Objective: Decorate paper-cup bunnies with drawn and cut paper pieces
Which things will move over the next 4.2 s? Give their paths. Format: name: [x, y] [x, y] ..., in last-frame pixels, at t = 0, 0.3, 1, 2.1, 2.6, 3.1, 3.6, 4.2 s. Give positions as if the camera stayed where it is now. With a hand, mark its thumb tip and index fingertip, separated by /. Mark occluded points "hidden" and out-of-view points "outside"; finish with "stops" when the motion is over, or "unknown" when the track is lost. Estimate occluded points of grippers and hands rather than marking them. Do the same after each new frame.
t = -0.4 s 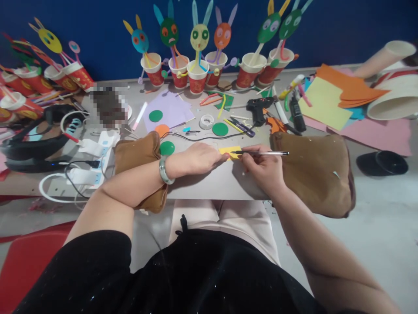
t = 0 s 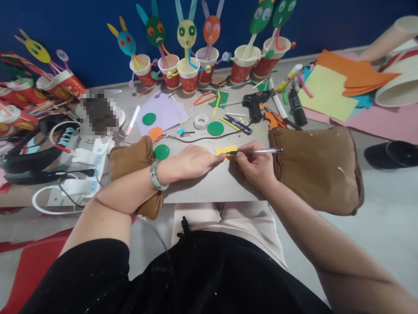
black and clear pen: [255, 152] [253, 152] [253, 158] [241, 174] [238, 175] [244, 176] [245, 175] [251, 129]
left hand: [216, 162]/[221, 161] [216, 162]/[222, 159] [214, 162]/[221, 160] [215, 162]/[219, 162] [215, 162]/[219, 162] [213, 161]/[219, 162] [214, 161]/[219, 163] [210, 171]/[221, 155]
right hand: [234, 152]/[238, 153] [233, 153]/[238, 154] [234, 157]/[240, 160] [225, 170]/[227, 171] [224, 171]/[225, 171] [230, 171]/[231, 170] [229, 169]/[232, 170] [228, 137]/[236, 136]

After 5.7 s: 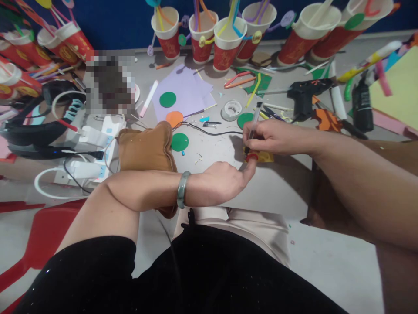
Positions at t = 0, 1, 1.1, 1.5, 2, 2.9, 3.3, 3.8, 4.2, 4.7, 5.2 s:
black and clear pen: [251, 138] [263, 123] [265, 122] [283, 129] [300, 148] [297, 152] [294, 154] [311, 133] [307, 136] [303, 139] [295, 145]
left hand: [229, 180]/[252, 160] [228, 177]/[252, 159] [228, 176]/[252, 158] [225, 173]/[253, 156] [227, 170]/[252, 154] [230, 172]/[250, 155] [230, 171]/[250, 154] [233, 173]/[252, 155] [233, 170]/[249, 158] [241, 167]/[244, 161] [244, 167]/[245, 160]
right hand: [245, 145]/[248, 146] [251, 143]/[253, 140] [252, 143]/[253, 138] [257, 144]/[263, 142] [266, 152]/[274, 159] [266, 148]/[272, 165] [266, 153]/[267, 171] [273, 134]/[285, 140] unknown

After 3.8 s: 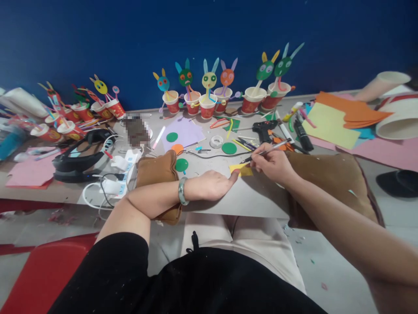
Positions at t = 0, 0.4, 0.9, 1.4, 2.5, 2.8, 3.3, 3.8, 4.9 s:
folded yellow paper: [241, 170] [242, 170] [242, 170] [241, 170] [238, 171] [238, 170] [238, 170] [236, 169] [236, 161]
small red cap: [236, 173] [236, 174] [236, 174] [236, 172] [228, 163] [221, 160] [217, 160] [217, 159] hidden
left hand: [224, 186]/[237, 172] [224, 184]/[236, 175] [229, 181]/[232, 177] [232, 181]/[233, 177] [228, 166]/[225, 163] [220, 163]/[219, 162] [215, 162]/[214, 162] [216, 160]/[214, 161] [235, 162]/[230, 161]

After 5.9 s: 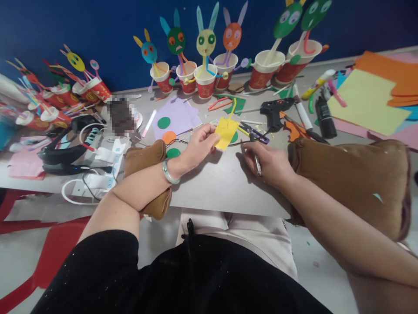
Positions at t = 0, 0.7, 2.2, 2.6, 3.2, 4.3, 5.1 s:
black and clear pen: [257, 160] [230, 123] stops
folded yellow paper: [226, 133] [227, 198] [235, 147] [224, 127] [212, 120] [222, 132] [222, 132]
black-handled scissors: [297, 126] hidden [302, 127] [311, 117] [243, 154] [241, 148] [239, 149]
left hand: [220, 138]/[217, 139] [218, 195]/[220, 194] [228, 155]/[224, 151] [222, 134]/[217, 136] [214, 123]/[208, 127] [224, 135]/[220, 139] [225, 135]/[220, 139]
right hand: [243, 156]/[239, 151] [254, 115]/[243, 103] [308, 132]/[326, 137] [298, 124]/[308, 121] [240, 168]/[247, 160] [240, 163]/[243, 162] [238, 161]/[245, 162]

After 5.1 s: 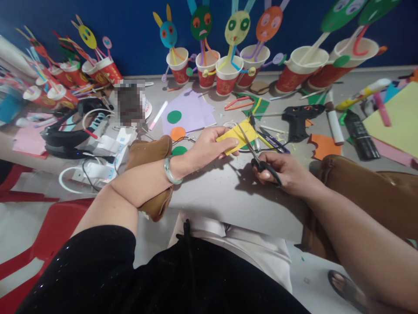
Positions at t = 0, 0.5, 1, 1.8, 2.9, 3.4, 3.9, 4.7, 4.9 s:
folded yellow paper: [238, 137] [238, 137] [239, 138] [240, 141] [237, 151] [237, 147] [244, 161] [253, 154] [251, 158]
black-handled scissors: [257, 160] [257, 159] [257, 160] [256, 160] [255, 164] [267, 171] [281, 142] [282, 145] [279, 146]
yellow paper offcut: hidden hidden hidden hidden hidden [226, 157] [219, 174] stops
left hand: [241, 140]/[235, 144] [241, 140]/[235, 145] [242, 139]/[235, 146] [248, 142]/[237, 148] [238, 152]/[247, 142] [226, 152]/[241, 142] [239, 157]/[245, 155] [266, 161]/[241, 159] [263, 159]/[240, 158]
right hand: [254, 173]/[258, 173] [251, 172]/[260, 173] [250, 174]/[263, 174] [249, 176]/[262, 174] [250, 180]/[266, 178] [267, 189]/[291, 181] [253, 166]/[265, 156] [248, 165]/[265, 154] [247, 168]/[264, 157]

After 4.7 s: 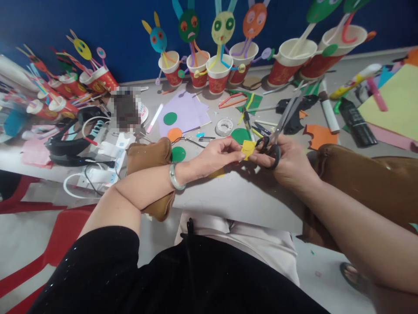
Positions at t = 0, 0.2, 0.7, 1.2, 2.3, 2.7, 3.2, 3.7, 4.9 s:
folded yellow paper: [248, 149] [246, 153] [235, 137] [236, 140] [237, 140] [236, 140] [235, 140] stops
black-handled scissors: [274, 138] [271, 139] [250, 151] stops
left hand: [259, 155]/[236, 155] [256, 153]/[235, 153] [244, 132]/[224, 137] [248, 136]/[224, 141] [249, 134]/[225, 142] [248, 134]/[224, 141] [246, 134]/[223, 140] [246, 132]/[222, 139] [238, 136]/[221, 137]
right hand: [243, 160]/[260, 149] [241, 163]/[259, 151] [241, 171]/[250, 164] [242, 175]/[250, 166] [239, 173]/[253, 167] [242, 172]/[254, 168] [246, 170]/[255, 169] [243, 173]/[254, 169] [246, 174]/[258, 168]

